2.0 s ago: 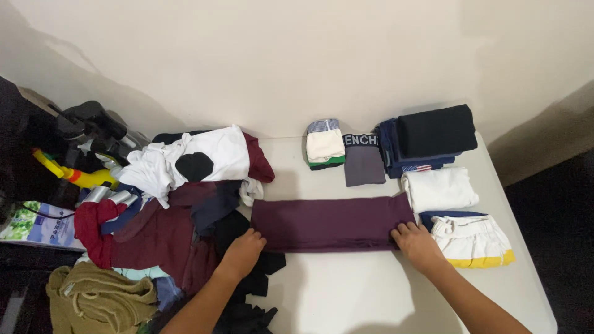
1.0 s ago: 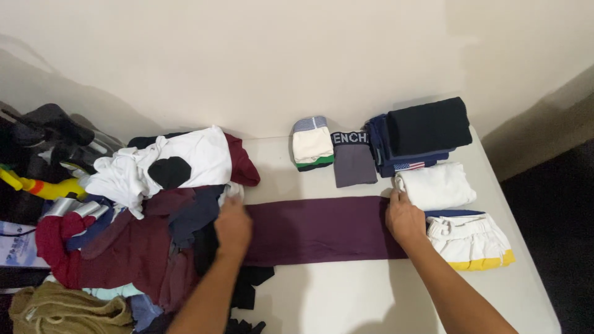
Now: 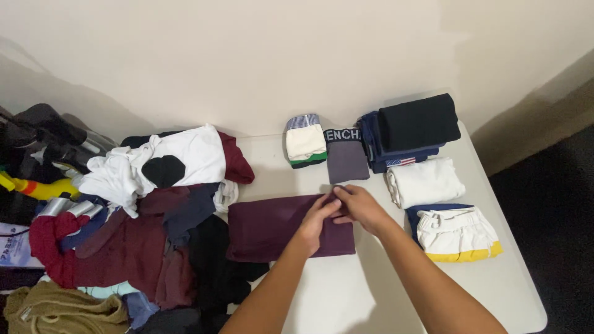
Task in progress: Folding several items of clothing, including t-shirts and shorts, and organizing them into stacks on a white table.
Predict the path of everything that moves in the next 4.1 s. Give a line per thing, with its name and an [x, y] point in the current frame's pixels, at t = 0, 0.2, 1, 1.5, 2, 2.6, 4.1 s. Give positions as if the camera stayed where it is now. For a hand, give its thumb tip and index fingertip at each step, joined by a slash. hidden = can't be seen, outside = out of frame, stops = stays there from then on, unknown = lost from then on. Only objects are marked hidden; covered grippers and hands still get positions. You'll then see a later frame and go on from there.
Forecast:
purple t-shirt: [290, 226] [285, 226] [284, 226] [293, 227] [306, 228] [306, 226] [315, 224]
left hand: [334, 201]/[337, 196] [319, 214]/[324, 206] [317, 233]/[314, 207] [330, 234]/[326, 208] [333, 201]/[340, 204] [316, 205]/[325, 202] [302, 218]/[307, 218]
right hand: [339, 190]/[336, 196] [338, 203]/[325, 200] [325, 224]/[324, 200] [340, 220]/[345, 217] [338, 224]/[356, 209] [318, 232]/[322, 202] [310, 243]/[322, 226]

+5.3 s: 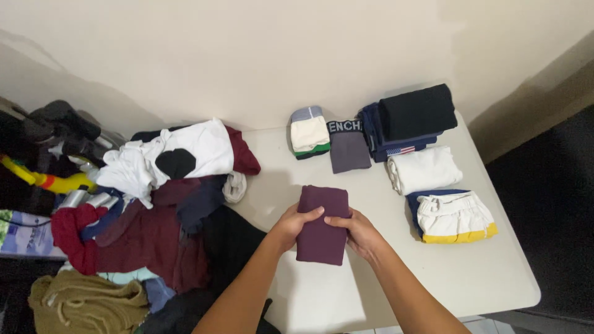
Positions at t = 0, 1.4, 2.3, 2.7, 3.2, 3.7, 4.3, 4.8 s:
purple t-shirt: [322, 225] [375, 188] [416, 109] [420, 100] [407, 101] [409, 96] stops
left hand: [319, 207]/[323, 207] [360, 184]/[352, 178] [400, 109]/[389, 105] [424, 135]/[432, 97] [409, 126]/[420, 94] [405, 125]/[408, 90] [387, 130]/[402, 91] [321, 200]/[327, 173]
right hand: [329, 219]/[326, 208] [397, 170]/[389, 174] [446, 85]/[436, 94] [439, 85]/[442, 95] [442, 98]/[427, 116] [420, 99]/[417, 87] [423, 98]/[422, 86] [400, 106]/[399, 90]

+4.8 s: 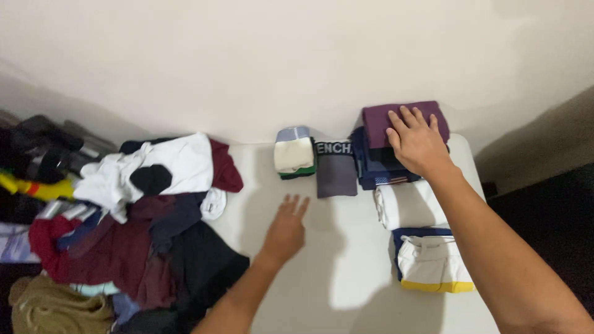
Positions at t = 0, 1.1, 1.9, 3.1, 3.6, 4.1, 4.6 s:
purple t-shirt: [401, 122] [421, 114] stops
white shirt: [148, 161] [148, 161] [147, 157] [266, 218] [270, 229] [291, 239] [294, 226]
left hand: [296, 226]/[306, 198] [135, 199]/[138, 184] [129, 193]/[129, 193] [231, 218]/[224, 209] [262, 196]/[261, 204] [276, 237]/[266, 221] [272, 208]/[281, 218]
right hand: [389, 134]/[391, 115] [206, 214]/[186, 199] [174, 191]/[159, 166] [261, 179]/[260, 181] [253, 252]/[265, 230] [297, 192]/[306, 185] [291, 211]/[294, 203]

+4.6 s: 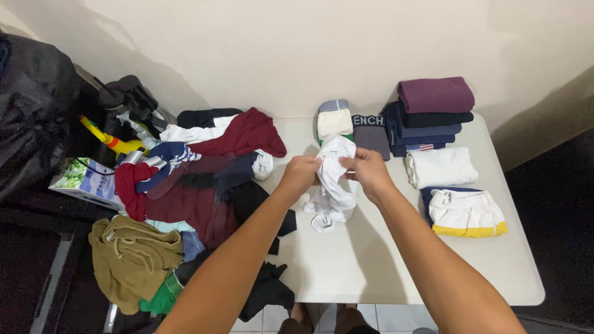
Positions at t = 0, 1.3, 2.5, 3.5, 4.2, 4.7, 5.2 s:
white shirt: [333, 181] [351, 133] [346, 117] [337, 214] [337, 211] [338, 210] [326, 207]
left hand: [321, 158]/[328, 168] [306, 115]/[293, 105] [220, 81]/[228, 72] [254, 259]/[265, 256] [281, 201]/[272, 181] [309, 191]/[306, 178] [364, 164]/[368, 170]
right hand: [338, 160]/[339, 156] [427, 61]/[423, 60] [473, 78]/[469, 78] [437, 265]/[419, 258] [395, 197]/[407, 179] [394, 185]/[401, 185] [367, 177]/[368, 173]

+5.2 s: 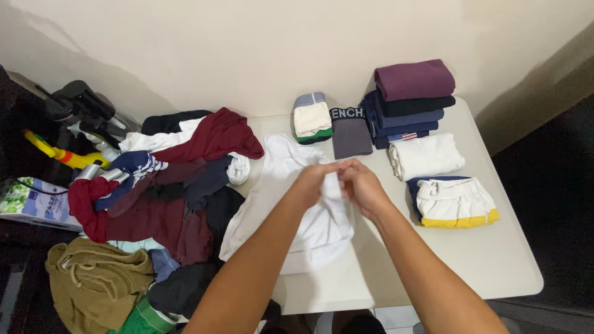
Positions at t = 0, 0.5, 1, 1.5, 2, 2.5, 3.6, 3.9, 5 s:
white shirt: [302, 213] [300, 205] [326, 176] [308, 196] [305, 201] [305, 157] [308, 122] [307, 120] [318, 220]
left hand: [337, 164]/[342, 170] [328, 154]/[337, 154] [260, 162]/[268, 154] [244, 199]/[251, 201] [248, 200]/[245, 198] [201, 140]/[214, 141] [170, 118]/[180, 121] [171, 113]/[183, 108] [237, 274]/[233, 271]
right hand: [341, 177]/[342, 172] [326, 188]/[318, 167] [390, 127]/[388, 122] [350, 162]/[351, 154] [364, 203]/[378, 201] [418, 110]/[415, 107] [445, 76]/[451, 64] [455, 81]/[451, 69] [420, 264]/[418, 253]

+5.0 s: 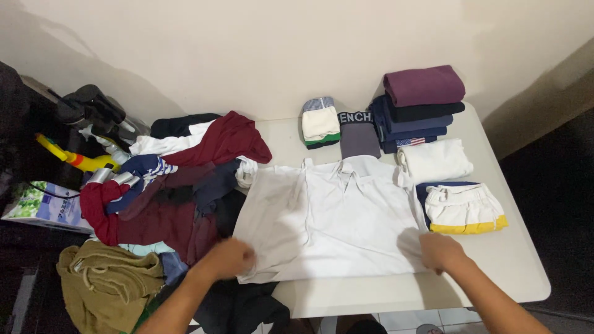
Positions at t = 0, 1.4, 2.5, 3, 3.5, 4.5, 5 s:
white shirt: [329, 221] [329, 220] [329, 220] [336, 219] [338, 220] [335, 227] [332, 206]
charcoal black garment: [234, 304] [228, 300] [147, 180] stops
black garment: [228, 212] [228, 212] [195, 188] [208, 185] stops
left hand: [249, 273]/[243, 271] [224, 306]/[224, 276] [242, 219]/[241, 197] [298, 212]/[299, 188] [272, 280]/[281, 261] [256, 278]/[259, 268] [247, 198]/[246, 190]
right hand: [431, 266]/[428, 256] [359, 252]/[359, 214] [356, 252]/[355, 215] [341, 219]/[345, 182] [382, 282]/[366, 253] [423, 275]/[416, 262] [417, 193]/[420, 189]

